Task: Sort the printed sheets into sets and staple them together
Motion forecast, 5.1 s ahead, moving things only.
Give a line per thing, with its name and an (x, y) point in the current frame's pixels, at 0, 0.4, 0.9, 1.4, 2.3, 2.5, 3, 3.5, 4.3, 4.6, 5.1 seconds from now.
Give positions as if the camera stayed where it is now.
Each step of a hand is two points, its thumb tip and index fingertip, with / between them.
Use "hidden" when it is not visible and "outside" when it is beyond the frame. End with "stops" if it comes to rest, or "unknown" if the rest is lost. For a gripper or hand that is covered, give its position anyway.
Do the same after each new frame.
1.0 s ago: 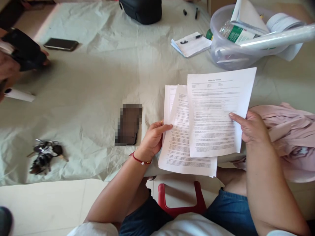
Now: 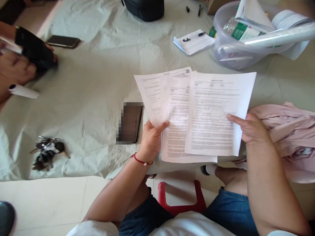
stack of white printed sheets: (197, 116) (195, 116) (197, 118) (202, 116) (206, 113) (209, 108) (199, 113) (196, 118) (211, 112) (216, 109) (216, 108)
left hand: (173, 121)/(166, 110) (174, 120)/(169, 113) (172, 118)/(170, 116) (173, 119)/(169, 114) (164, 115)/(166, 116) (160, 114)/(161, 115) (163, 113)/(164, 113) (167, 114)/(168, 114) (171, 117)/(173, 120) (172, 117)/(174, 121) (174, 118)/(175, 121)
right hand: (223, 116)/(225, 109) (217, 117)/(219, 114) (216, 118)/(218, 114) (231, 116)/(236, 109) (238, 112)/(246, 104) (245, 110)/(254, 101) (225, 115)/(229, 109) (217, 118)/(216, 113) (236, 112)/(243, 106) (241, 111)/(250, 107) (242, 111)/(250, 106)

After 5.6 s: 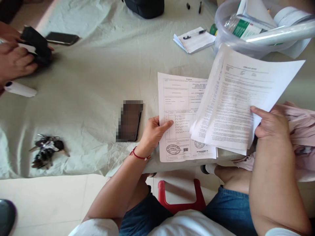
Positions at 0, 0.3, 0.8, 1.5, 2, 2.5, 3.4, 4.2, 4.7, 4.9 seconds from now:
stack of white printed sheets: (221, 107) (221, 105) (221, 105) (202, 116) (201, 116) (206, 115) (209, 114) (203, 116) (212, 110) (209, 110)
left hand: (176, 119)/(175, 120) (176, 119)/(175, 120) (178, 119)/(176, 119) (179, 118)/(174, 126) (170, 110)/(169, 125) (173, 117)/(170, 118) (172, 119)/(169, 114) (172, 112)/(172, 116) (170, 115)/(168, 114) (170, 115)/(168, 114)
right hand: (246, 109)/(254, 100) (247, 108)/(256, 99) (244, 107)/(250, 101) (216, 112)/(219, 106) (214, 112)/(218, 107) (220, 112)/(224, 106) (226, 112)/(228, 105) (219, 112)/(222, 106) (231, 110)/(236, 104) (230, 110)/(233, 102)

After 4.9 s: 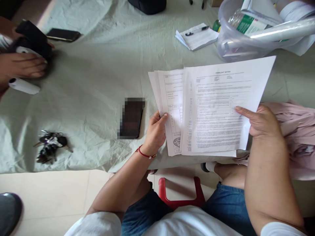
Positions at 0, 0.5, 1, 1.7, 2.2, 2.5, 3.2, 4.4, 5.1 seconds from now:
left hand: (171, 113)/(169, 111) (172, 113)/(170, 111) (177, 114)/(173, 112) (174, 110)/(175, 115) (176, 114)/(171, 118) (176, 114)/(171, 117) (175, 114)/(170, 117) (171, 114)/(168, 115) (174, 114)/(171, 116)
right hand: (231, 108)/(235, 100) (231, 109)/(235, 100) (226, 108)/(229, 102) (223, 108)/(226, 104) (223, 108)/(225, 103) (222, 109)/(224, 104) (222, 110)/(225, 104) (237, 106)/(245, 99) (228, 107)/(232, 101)

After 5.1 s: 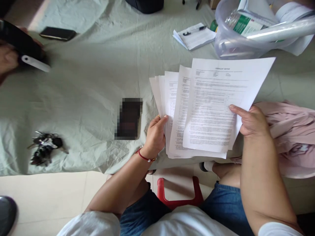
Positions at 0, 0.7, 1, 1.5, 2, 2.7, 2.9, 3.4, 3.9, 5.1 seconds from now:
stack of white printed sheets: (207, 109) (203, 113) (202, 114) (200, 116) (200, 121) (202, 120) (202, 119) (202, 119) (202, 120) (202, 116)
left hand: (172, 114)/(169, 116) (173, 113)/(170, 118) (168, 112)/(167, 120) (171, 112)/(171, 123) (172, 112)/(173, 123) (170, 114)/(168, 120) (171, 113)/(168, 120) (175, 114)/(170, 117) (172, 112)/(169, 120) (173, 114)/(169, 116)
right hand: (225, 107)/(229, 101) (219, 110)/(221, 103) (218, 111)/(220, 103) (214, 110)/(216, 104) (213, 113)/(213, 109) (212, 114)/(212, 112) (212, 114)/(212, 112) (212, 114)/(212, 112) (212, 114)/(211, 112) (218, 109)/(219, 105)

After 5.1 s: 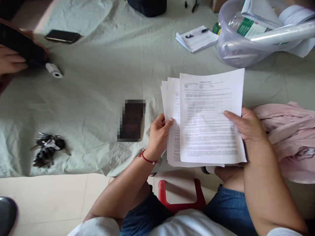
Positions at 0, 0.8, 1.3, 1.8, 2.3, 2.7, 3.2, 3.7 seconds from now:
stack of white printed sheets: (205, 118) (205, 119) (194, 120) (231, 81) (222, 110) (221, 104) (217, 109) (199, 117)
left hand: (177, 116)/(172, 119) (172, 112)/(170, 120) (180, 115)/(175, 113) (187, 120)/(177, 109) (195, 142)/(184, 117) (198, 142)/(193, 123) (196, 145)/(189, 120) (175, 119)/(176, 121)
right hand: (222, 111)/(222, 107) (219, 112)/(220, 109) (215, 115)/(222, 105) (240, 124)/(243, 109) unknown

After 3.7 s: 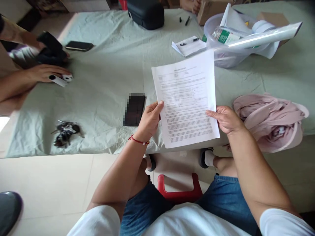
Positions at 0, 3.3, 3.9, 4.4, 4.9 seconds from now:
stack of white printed sheets: (187, 100) (196, 126) (198, 129) (198, 128) (199, 131)
left hand: (168, 100)/(170, 106) (171, 104)/(174, 110) (181, 101)/(178, 114) (185, 100)/(182, 114) (181, 102)/(181, 114)

